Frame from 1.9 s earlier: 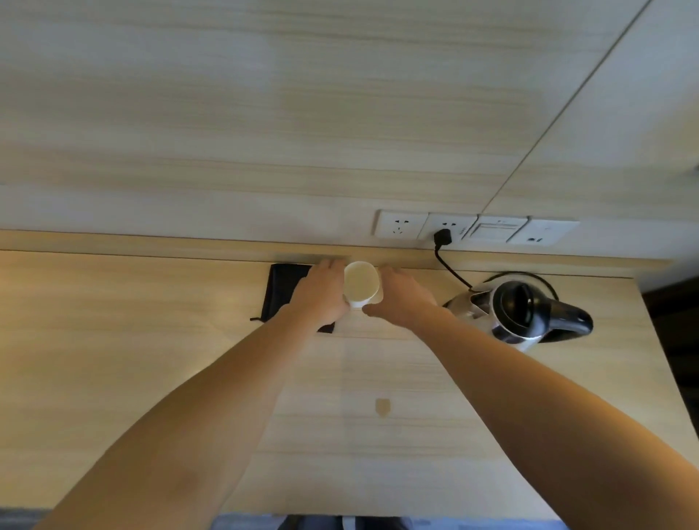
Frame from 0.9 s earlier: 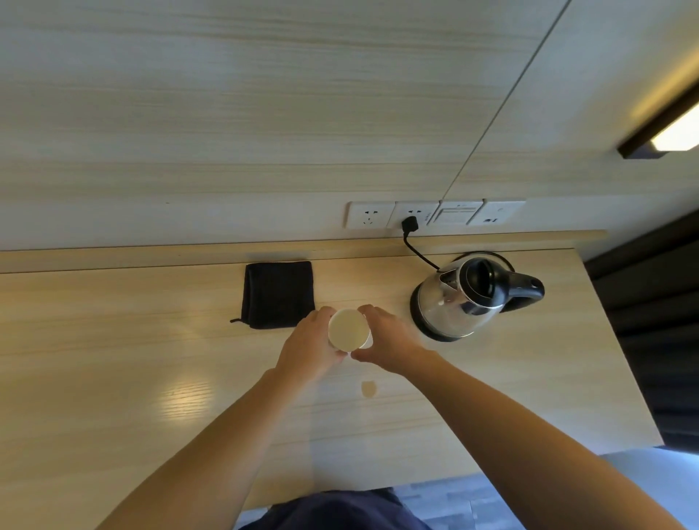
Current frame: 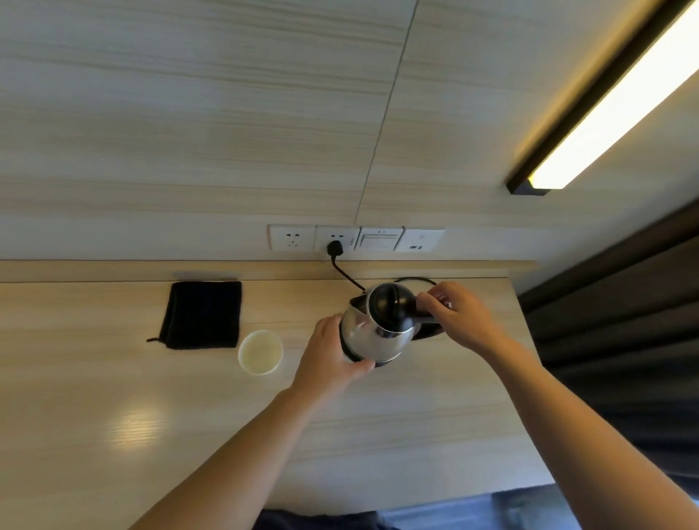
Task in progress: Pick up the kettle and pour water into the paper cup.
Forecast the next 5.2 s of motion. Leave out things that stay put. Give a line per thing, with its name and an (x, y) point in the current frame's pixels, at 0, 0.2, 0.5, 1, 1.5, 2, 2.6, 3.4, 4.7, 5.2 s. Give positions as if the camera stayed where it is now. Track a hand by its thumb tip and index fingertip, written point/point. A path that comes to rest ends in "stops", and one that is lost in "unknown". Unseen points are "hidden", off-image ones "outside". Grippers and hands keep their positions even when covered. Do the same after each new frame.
steel electric kettle with black handle: (382, 325) (388, 322) (382, 323) (350, 333) (330, 354) (336, 360) (343, 364) stops
left hand: (374, 363)/(353, 318) (398, 355)/(367, 313) (399, 352)/(364, 312) (371, 365)/(333, 322) (338, 388)/(306, 353) (336, 396)/(312, 372) (339, 394)/(321, 376) (337, 394)/(321, 383) (337, 386)/(324, 388) (336, 386)/(323, 387)
right hand: (419, 296)/(424, 304) (412, 300)/(426, 320) (406, 313)/(422, 323) (364, 331)/(379, 327) (316, 348)/(343, 345) (302, 347)/(340, 342) (299, 348)/(335, 342) (295, 348)/(331, 347) (292, 347)/(326, 343) (290, 346)/(324, 340)

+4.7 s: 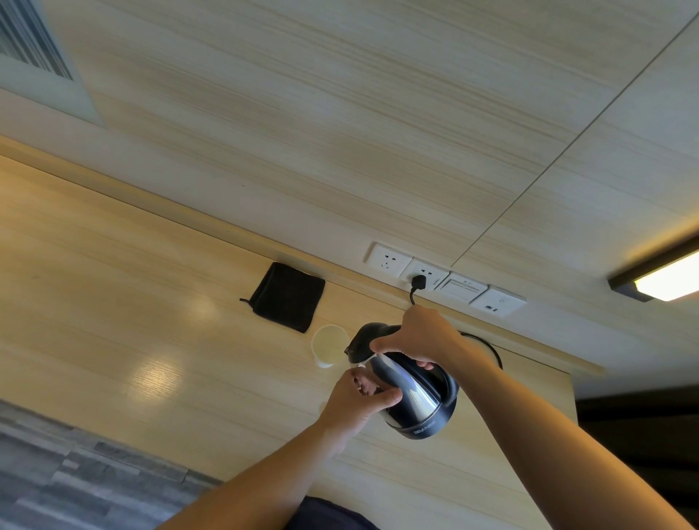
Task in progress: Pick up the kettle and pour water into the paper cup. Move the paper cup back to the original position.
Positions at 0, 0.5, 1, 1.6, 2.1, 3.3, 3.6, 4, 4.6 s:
white paper cup: (330, 345) (330, 345) (330, 345) (330, 345) (330, 345) (332, 345) (329, 347) (330, 347) (356, 302)
steel electric kettle with black handle: (403, 380) (403, 379) (403, 379) (398, 367) (441, 359) (448, 367) stops
left hand: (401, 395)/(389, 393) (400, 395)/(387, 392) (399, 397)/(385, 393) (415, 396)/(391, 356) (453, 388)/(433, 343) (335, 370)/(328, 308) (319, 366)/(320, 320) (329, 363)/(327, 326) (352, 315)/(354, 284)
right hand: (375, 346)/(406, 354) (374, 344)/(404, 351) (373, 345)/(404, 351) (410, 360)/(426, 370) (470, 370)/(483, 378) (381, 378)/(393, 340) (331, 372)/(353, 332) (324, 360)/(343, 331) (351, 317)/(366, 292)

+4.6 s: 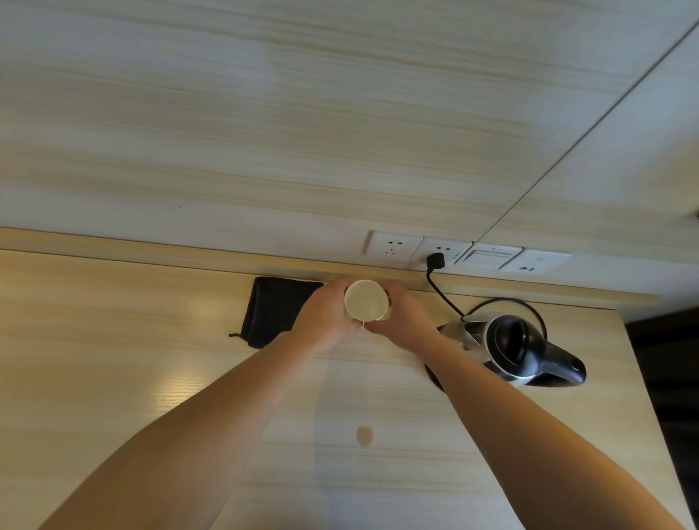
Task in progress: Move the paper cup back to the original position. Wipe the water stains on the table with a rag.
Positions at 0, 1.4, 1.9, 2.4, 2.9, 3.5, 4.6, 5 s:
black rag: (280, 311) (283, 311) (299, 362) (299, 455) (296, 515) (374, 450) (363, 417) (370, 478)
left hand: (366, 325)/(359, 286) (235, 408)/(222, 369) (236, 409)/(224, 370) (233, 411)/(224, 371) (253, 421)/(249, 381) (294, 407)/(294, 371) stops
right hand: (365, 326)/(375, 289) (253, 325)/(262, 288) (264, 388)/(272, 339) (258, 501)/(270, 432) outside/(265, 506) (369, 419)/(366, 434) (337, 445)/(339, 400) (349, 509)/(344, 461)

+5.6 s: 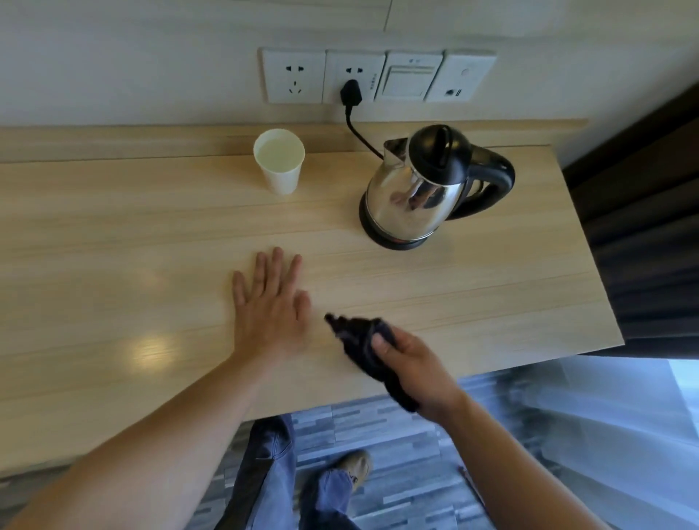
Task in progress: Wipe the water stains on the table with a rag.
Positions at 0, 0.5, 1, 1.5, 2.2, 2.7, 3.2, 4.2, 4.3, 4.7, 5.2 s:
black rag: (374, 354) (327, 233) (363, 290) (391, 363) (437, 271) (435, 281) (429, 341) (466, 252) (465, 264) (461, 337) (395, 431)
left hand: (300, 289)/(292, 254) (301, 291)/(293, 257) (302, 290)/(292, 255) (302, 290)/(294, 255) (366, 309)/(345, 267) (368, 308)/(347, 266) (367, 309)/(346, 267) (367, 309)/(346, 267) (367, 309)/(345, 267) (366, 310)/(347, 269) (351, 366)/(364, 387)
right hand: (368, 338)/(354, 331) (307, 258)/(312, 220) (345, 313)/(345, 275) (382, 385)/(373, 356) (417, 282)/(423, 252) (408, 298)/(414, 263) (414, 362)/(409, 332) (438, 271)/(448, 239) (439, 284)/(448, 251) (446, 361)/(443, 330) (444, 402)/(383, 401)

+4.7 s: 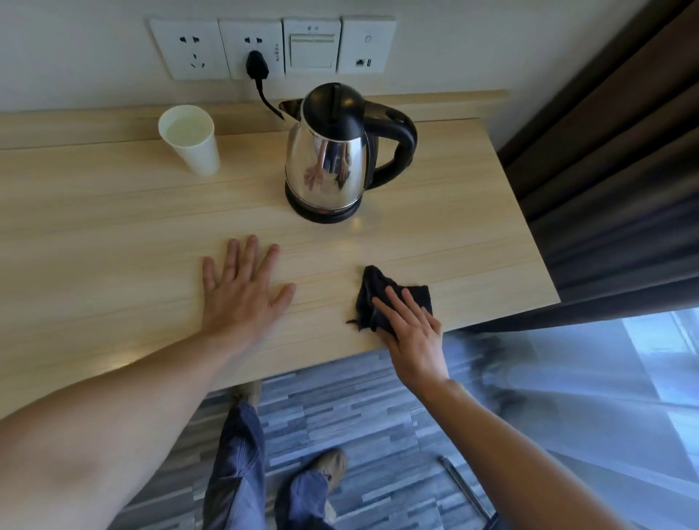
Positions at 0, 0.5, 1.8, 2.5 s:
black rag: (392, 303) (288, 380) (99, 166) (106, 171)
left hand: (291, 281)/(272, 242) (233, 314)/(271, 347) (42, 148)/(63, 156) (91, 176)/(81, 147)
right hand: (379, 328)/(375, 298) (326, 341)/(267, 347) (130, 150)/(149, 141) (123, 179)/(139, 144)

